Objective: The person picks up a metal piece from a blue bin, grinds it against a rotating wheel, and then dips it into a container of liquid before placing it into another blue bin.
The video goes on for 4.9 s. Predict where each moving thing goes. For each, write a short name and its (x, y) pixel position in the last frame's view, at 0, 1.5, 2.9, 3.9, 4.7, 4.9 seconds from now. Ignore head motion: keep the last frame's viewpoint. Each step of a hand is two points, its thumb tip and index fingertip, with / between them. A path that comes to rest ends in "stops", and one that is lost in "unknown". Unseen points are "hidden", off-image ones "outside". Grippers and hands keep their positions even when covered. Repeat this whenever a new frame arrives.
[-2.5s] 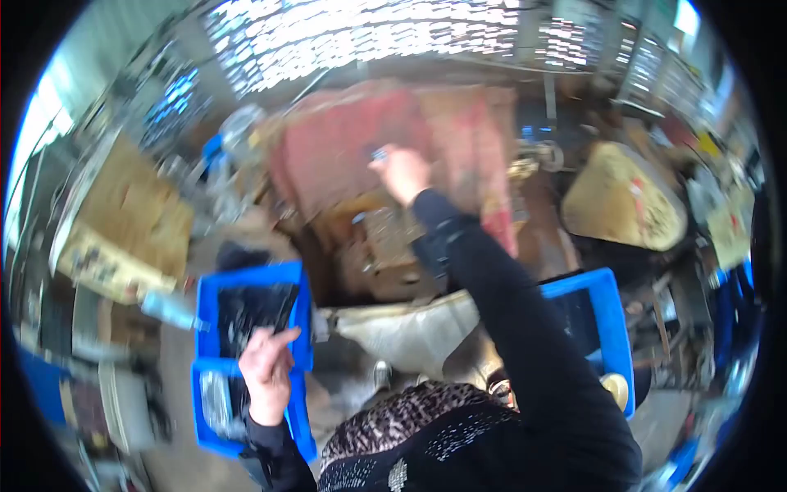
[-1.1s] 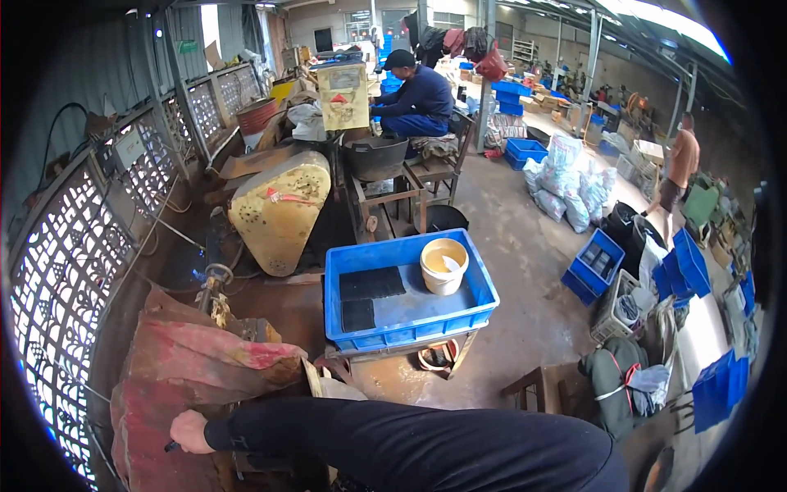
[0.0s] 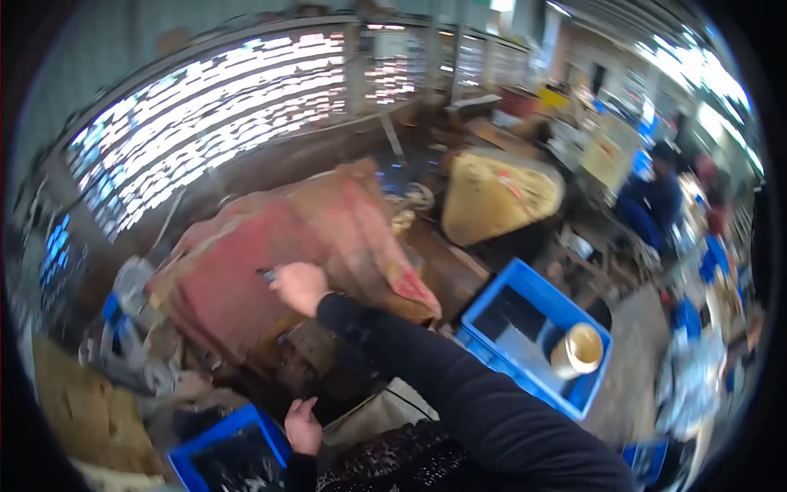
bundle of dark metal strips: (267, 276) (412, 408) (397, 362) (415, 420) (405, 420) (399, 421)
hinged metal clamp with lever: (301, 351) (361, 368) (362, 367) (359, 371) (365, 362) (358, 368)
left hand: (305, 412)/(311, 400) (313, 382)/(312, 385) (327, 390)/(321, 359) (320, 377)/(329, 365) (316, 384)/(327, 369) (305, 386)/(306, 368)
right hand: (275, 285)/(284, 283) (411, 418)/(406, 409) (396, 377)/(397, 373) (420, 426)/(410, 417) (415, 420)/(403, 415) (408, 423)/(401, 413)

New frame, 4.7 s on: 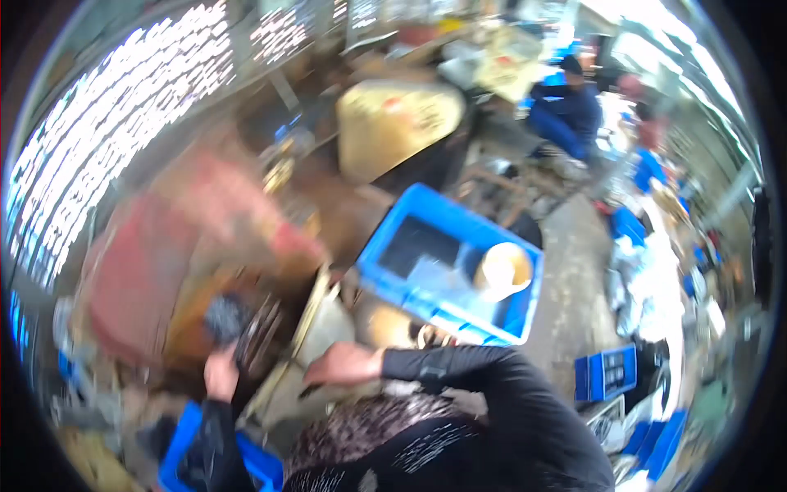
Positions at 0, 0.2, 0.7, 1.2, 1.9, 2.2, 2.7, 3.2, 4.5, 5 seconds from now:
bundle of dark metal strips: (310, 390) (301, 395) (172, 299) (153, 270) (253, 300) (257, 304) (259, 300) (264, 297) (260, 327) (200, 263)
hinged metal clamp with lever: (259, 335) (251, 344) (217, 338) (216, 319) stops
left hand: (224, 370)/(229, 351) (218, 375)/(211, 356) (226, 391)/(212, 374) (234, 389)/(220, 373) (214, 421)/(209, 415) (208, 491)/outside outside/(228, 487) (234, 487)/(230, 479) (195, 395)/(197, 384) (211, 382)/(206, 372)
right hand: (320, 388)/(306, 386) (312, 394)/(300, 386) (179, 312)/(182, 300) (157, 283)/(161, 270) (260, 313)/(257, 310) (266, 317)/(263, 314) (270, 312)/(267, 310) (273, 310)/(269, 306) (262, 338)/(263, 336) (201, 287)/(207, 281)

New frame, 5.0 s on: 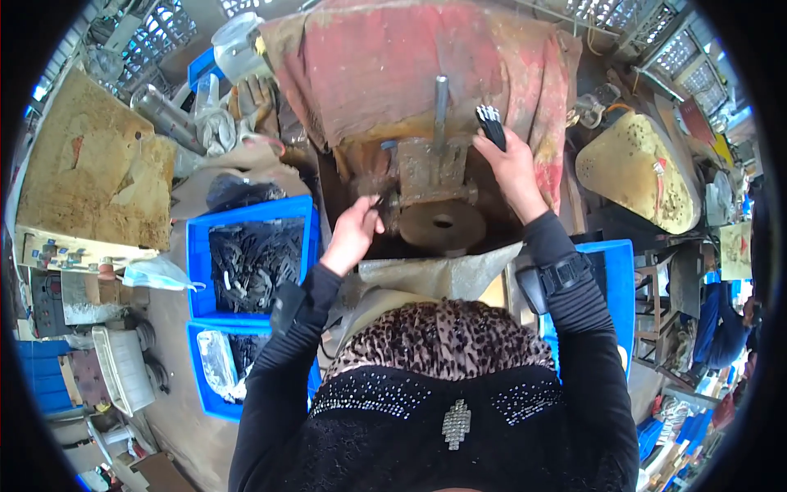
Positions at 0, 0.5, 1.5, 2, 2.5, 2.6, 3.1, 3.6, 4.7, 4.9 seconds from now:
bundle of dark metal strips: (493, 129) (419, 88) (419, 84) (421, 82) (422, 82) (423, 82) (422, 80) (420, 82) (473, 308) (466, 313)
hinged metal clamp with lever: (433, 170) (427, 182) (424, 181) (427, 182) (427, 182) (427, 182) (428, 181) (427, 182) (448, 224) (439, 226)
flat dark metal strip: (382, 200) (383, 210) (386, 213) (390, 214) (390, 214) (390, 213) (388, 216) (384, 222) hidden hidden
left hand: (377, 214)/(381, 202) (367, 242)/(384, 222) (369, 242)/(385, 226) (369, 244)/(386, 226) (371, 241)/(388, 227) (371, 241)/(388, 228) (371, 244)/(388, 226) (369, 244)/(385, 229) (393, 215)/(387, 215) (382, 219)/(378, 221)
right hand: (474, 145)/(480, 147) (419, 99)/(429, 91) (422, 95)/(431, 93) (425, 96)/(434, 94) (425, 95)/(435, 93) (424, 95)/(435, 93) (425, 94)/(435, 92) (422, 95)/(432, 93) (464, 314)/(471, 303) (458, 318)/(464, 310)

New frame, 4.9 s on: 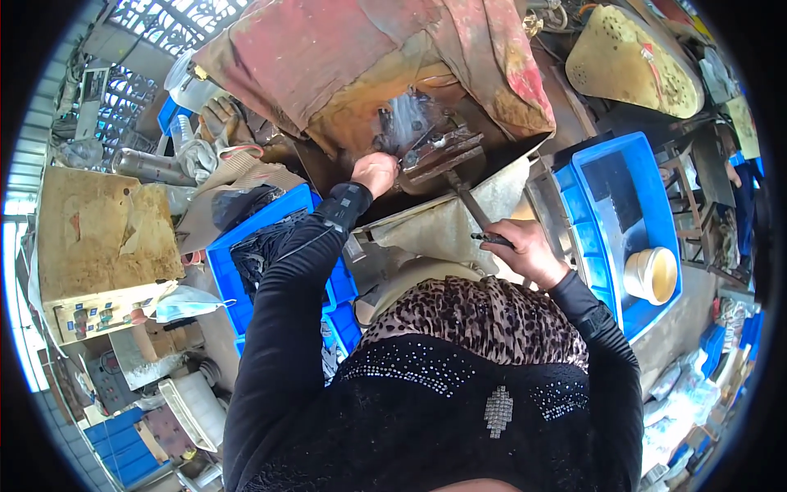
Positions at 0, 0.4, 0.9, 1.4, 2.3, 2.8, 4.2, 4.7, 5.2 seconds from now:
bundle of dark metal strips: (493, 239) (535, 159) (518, 136) (525, 155) (523, 219) (539, 213) (542, 214) (537, 199) (541, 208)
flat dark metal strip: (419, 146) (418, 112) (474, 128) hidden hidden hidden hidden hidden hidden
flat dark metal strip: hidden hidden hidden (410, 117) (283, 178) (292, 268) hidden hidden hidden
left hand: (391, 171)/(389, 175) (404, 147)/(400, 157) (482, 160)/(477, 158) (400, 146)/(408, 124) (281, 201)/(285, 189) (294, 274)/(292, 266) (285, 270)/(285, 267) (288, 345)/(286, 342) (263, 254)/(261, 260)
right hand: (487, 246)/(490, 235) (526, 168)/(516, 152) (511, 128)/(505, 120) (519, 168)/(512, 160) (514, 245)/(504, 228) (540, 236)/(523, 223) (540, 236)/(527, 223) stops

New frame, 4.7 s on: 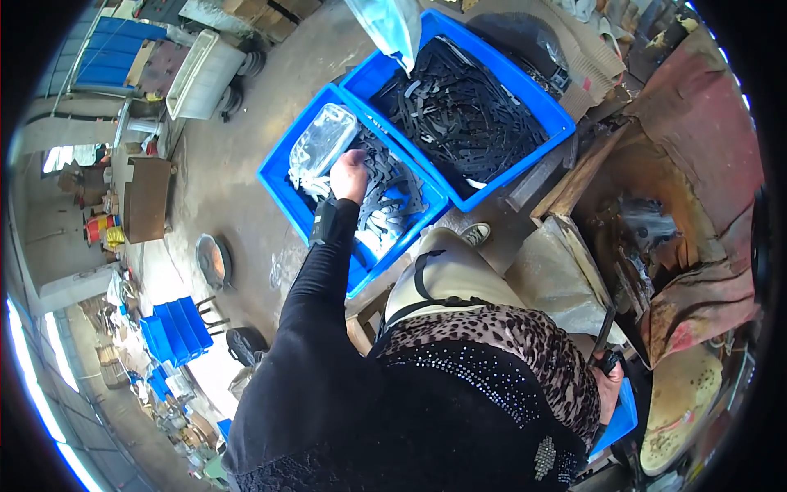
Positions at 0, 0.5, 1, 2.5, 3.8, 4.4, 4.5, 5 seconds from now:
bundle of dark metal strips: (610, 362) (604, 368) (601, 371) (582, 343) (575, 348) (640, 337) (685, 308) (734, 222)
hinged metal clamp with lever: (628, 277) (628, 277) (628, 277) (632, 271) (631, 280) (653, 268) (657, 256) (653, 234)
flat dark metal strip: hidden hidden hidden (586, 152) (625, 237) hidden hidden hidden
left hand: (359, 152)/(362, 147) (443, 75)/(432, 75) (421, 89)/(415, 91) (585, 140)/(593, 140) (610, 211)/(625, 233) (599, 202)/(619, 201) (599, 208)/(618, 207) (601, 215)/(613, 212)
right hand: (589, 370)/(596, 356) (586, 375)/(594, 361) (583, 376)/(592, 363) (572, 345)/(583, 330) (568, 349)/(578, 342) (629, 332)/(642, 326) (676, 302)/(688, 296) (722, 216)/(721, 214)

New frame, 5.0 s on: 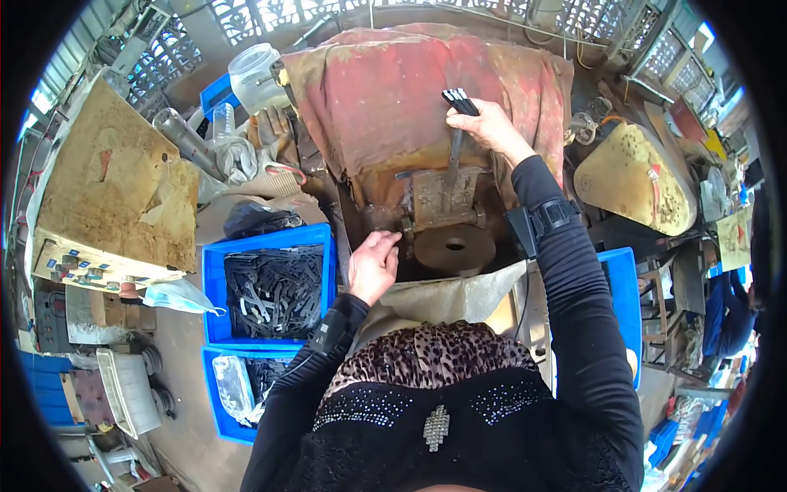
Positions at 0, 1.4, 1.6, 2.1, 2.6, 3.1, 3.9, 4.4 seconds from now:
bundle of dark metal strips: (462, 105) (630, 281) (644, 294) (611, 338) (593, 360) (637, 314) (644, 373) (629, 374)
hinged metal clamp with lever: (444, 199) (526, 212) stops
flat dark metal strip: hidden hidden hidden hidden hidden (632, 300) (595, 211) (530, 205)
left hand: (394, 250)/(398, 237) (639, 265)/(637, 271) (645, 279)/(646, 285) (613, 253)/(615, 244) (562, 236)/(567, 224) (630, 310)/(628, 313) (594, 218)/(592, 218) (533, 221)/(526, 202)
right hand: (449, 121)/(452, 118) (628, 301)/(622, 296) (639, 311)/(633, 309) (608, 349)/(606, 353) (593, 367)/(592, 374) (632, 329)/(628, 331) (643, 378)/(639, 383) (627, 382)/(621, 390)

